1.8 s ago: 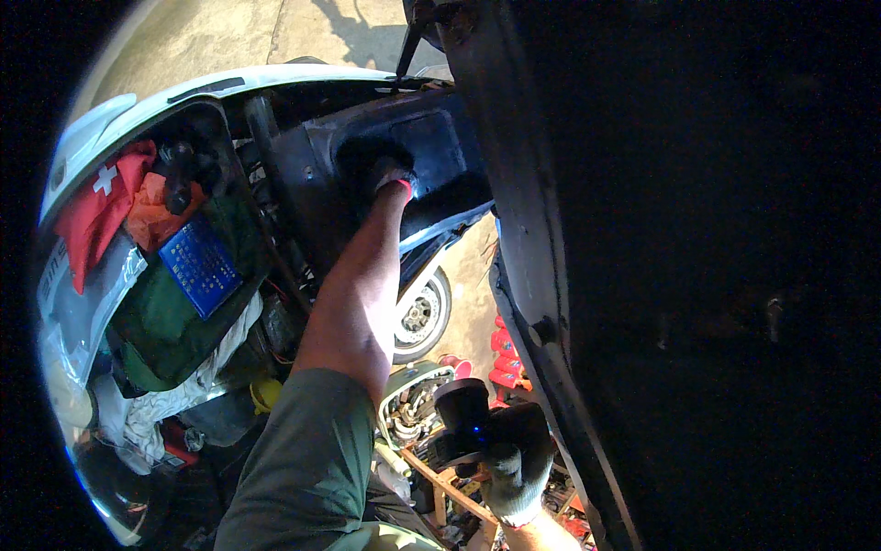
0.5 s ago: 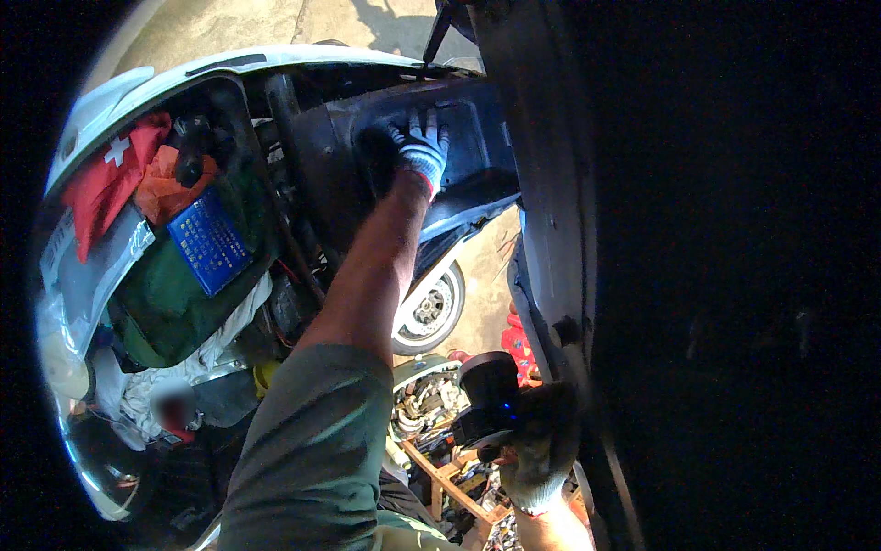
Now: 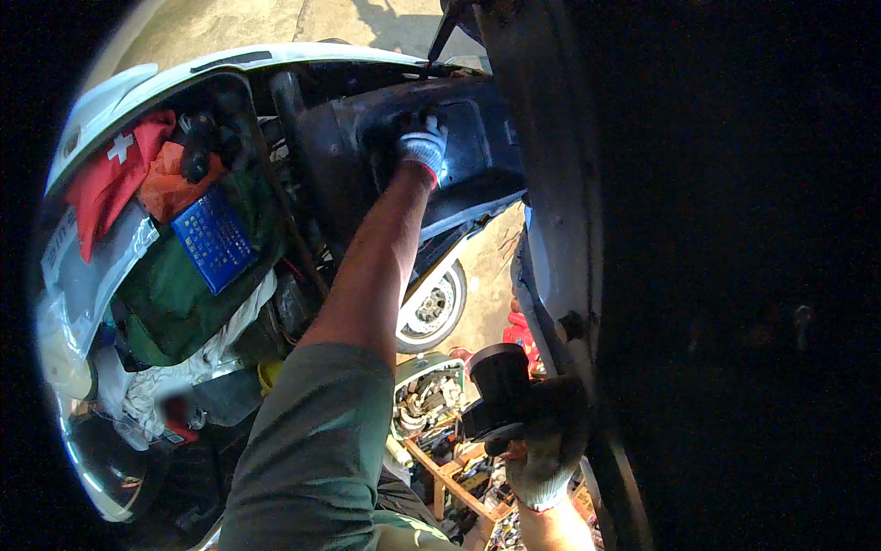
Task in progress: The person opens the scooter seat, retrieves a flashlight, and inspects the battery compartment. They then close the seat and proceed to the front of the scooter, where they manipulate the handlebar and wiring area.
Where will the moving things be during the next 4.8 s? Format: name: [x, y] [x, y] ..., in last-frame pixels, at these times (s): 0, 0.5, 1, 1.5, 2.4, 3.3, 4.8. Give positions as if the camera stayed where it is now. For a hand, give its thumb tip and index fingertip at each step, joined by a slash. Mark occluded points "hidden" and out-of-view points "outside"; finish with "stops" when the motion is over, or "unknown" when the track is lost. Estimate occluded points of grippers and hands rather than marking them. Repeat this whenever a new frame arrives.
black handheld flashlight: [500, 394] [497, 392] [496, 388] [509, 383] [498, 387] [497, 333] [392, 326]
left hand: [439, 148]/[439, 125] [412, 120]/[410, 111] [438, 139]/[422, 129] [443, 137]/[430, 134] [433, 156]/[426, 153] [430, 209]/[423, 206] [371, 302]/[386, 319]
right hand: [506, 427]/[522, 388] [505, 415]/[503, 404] [520, 412]/[504, 402] [536, 415]/[550, 381] [532, 422]/[549, 385] [551, 368]/[532, 344] [463, 157]/[470, 153]

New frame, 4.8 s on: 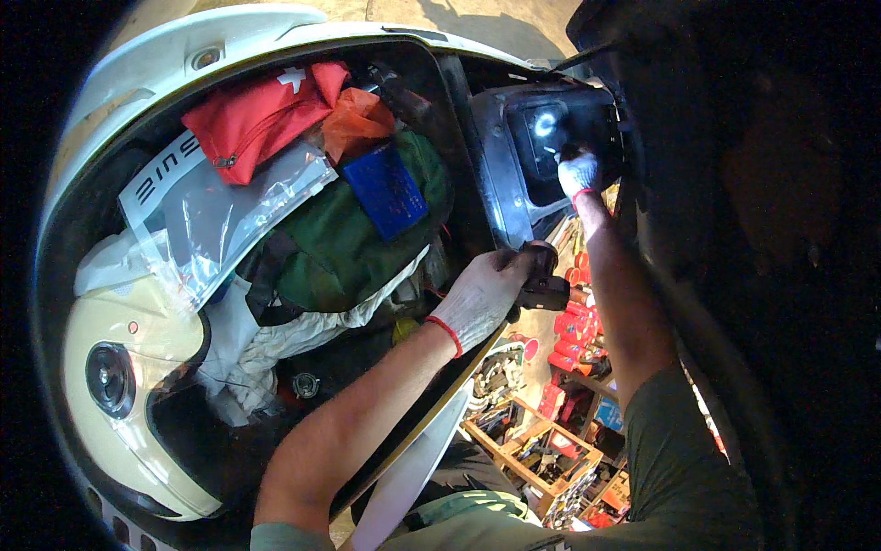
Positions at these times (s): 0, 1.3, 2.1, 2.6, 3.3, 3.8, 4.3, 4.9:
black handheld flashlight: [541, 278] [527, 277] [539, 256] stops
left hand: [530, 256]/[528, 275] [513, 261]/[513, 266] [523, 236]/[517, 248] [524, 238]/[519, 245] stops
right hand: [559, 149]/[562, 145] [548, 158]/[547, 154] [539, 162]/[545, 155] [541, 162]/[545, 164] [537, 166]/[542, 175] [534, 160]/[547, 158] [527, 160]/[540, 159] [534, 157]/[542, 162]

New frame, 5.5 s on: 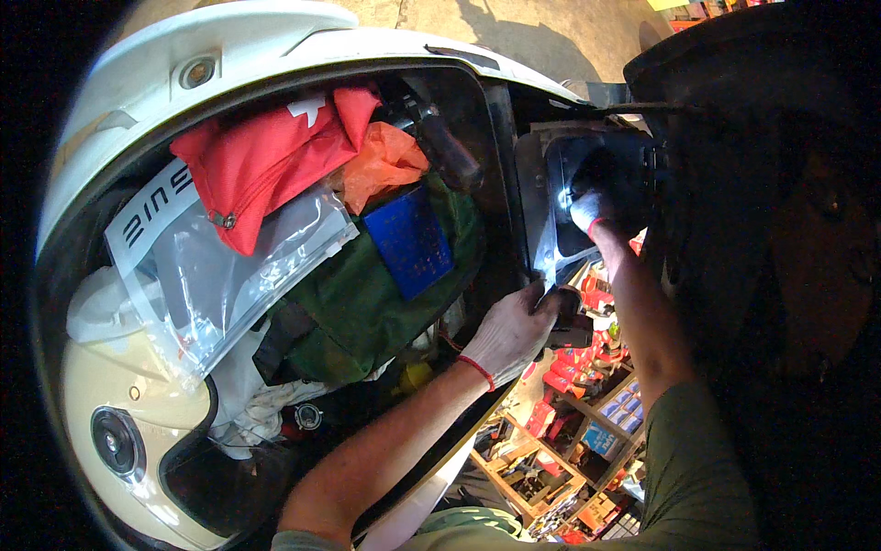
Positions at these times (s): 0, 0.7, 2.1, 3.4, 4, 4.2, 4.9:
black handheld flashlight: [570, 318] [578, 288] stops
left hand: [556, 297]/[548, 295] [565, 265]/[576, 267] [563, 264]/[572, 276] [564, 263]/[569, 267] [564, 268]/[570, 275] [563, 267]/[569, 270] [558, 267]/[565, 267]
right hand: [572, 193]/[576, 195] [581, 201]/[584, 188] [578, 193]/[587, 188] [575, 157]/[579, 147] [579, 153]/[583, 144] [579, 151]/[583, 147] [569, 161]/[575, 152]

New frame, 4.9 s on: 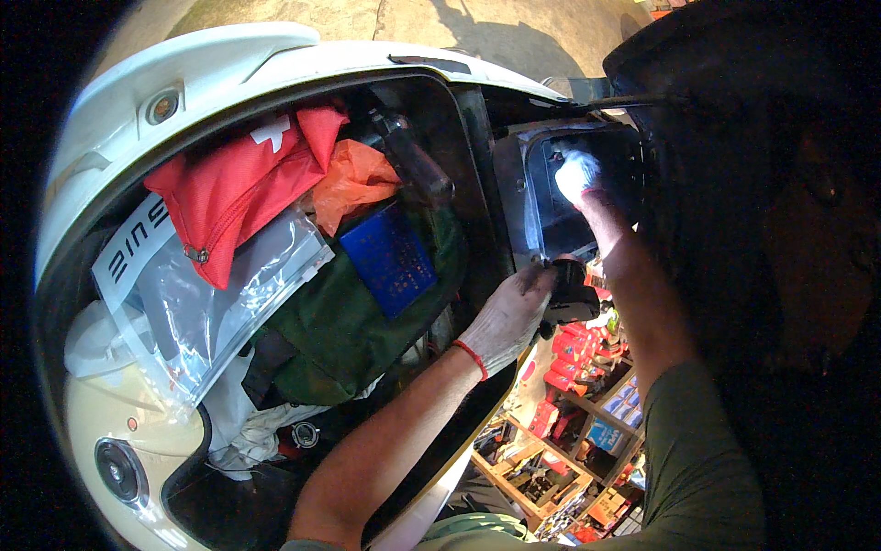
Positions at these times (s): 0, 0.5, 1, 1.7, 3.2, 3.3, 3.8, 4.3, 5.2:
black handheld flashlight: [570, 292] [572, 293] [571, 294] [580, 301] [568, 284] [564, 277] [576, 391] [548, 419] [526, 416]
black scooter seat: [767, 248] [767, 248] [767, 248] [767, 248] [767, 248] [767, 248] [767, 248] [767, 248] outside
left hand: [548, 273]/[556, 272] [551, 273]/[562, 274] [550, 273]/[559, 278] [564, 278]/[572, 279] [555, 260]/[548, 257] [557, 264]/[546, 260] [583, 379]/[559, 357] unknown
right hand: [558, 162]/[563, 153] [562, 161]/[568, 154] [560, 168]/[564, 163] [574, 170]/[576, 165] [569, 344]/[569, 343] [573, 350]/[572, 346] [579, 400]/[568, 388] [545, 421]/[537, 413] [526, 415]/[524, 411]

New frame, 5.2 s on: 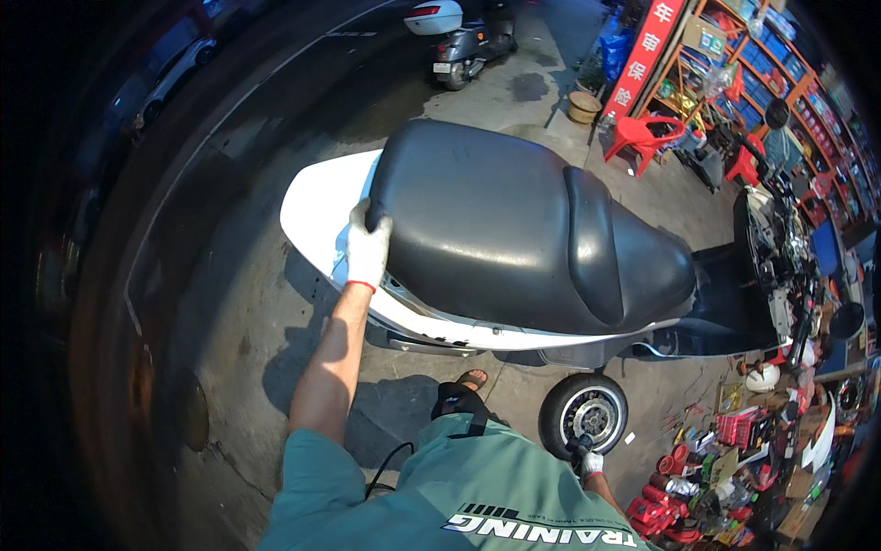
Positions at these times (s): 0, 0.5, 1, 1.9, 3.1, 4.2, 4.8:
black handheld flashlight: [578, 449] [576, 419] [594, 463] [583, 450] [586, 471] [544, 453] [566, 477]
black scooter seat: [523, 231] [529, 244] [614, 282] stops
left hand: [390, 217]/[371, 198] [451, 202]/[440, 175] [514, 212]/[519, 197] [583, 455]/[581, 453] [586, 476]/[584, 471] [546, 461]/[540, 448] [586, 485]/[559, 471]
right hand: [578, 445]/[577, 445] [573, 422]/[578, 418] [589, 462]/[596, 461] [580, 461]/[582, 457] [509, 502]/[507, 498] [516, 475]/[511, 471] [565, 479]/[562, 470]

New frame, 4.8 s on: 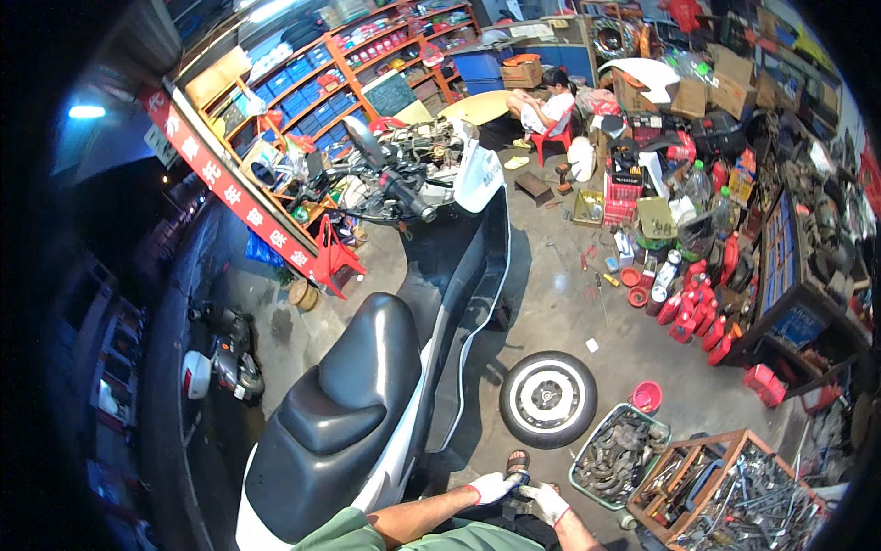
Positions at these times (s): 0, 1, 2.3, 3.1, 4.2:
black handheld flashlight: [518, 488] [566, 449] [561, 453] outside hidden
left hand: [525, 476]/[510, 491] [559, 443]/[555, 449] [552, 451]/[560, 444] [544, 471]/[541, 466] [501, 479]/[494, 469]
right hand: [521, 488]/[515, 486] [564, 456]/[561, 444] [558, 469]/[569, 454] outside outside

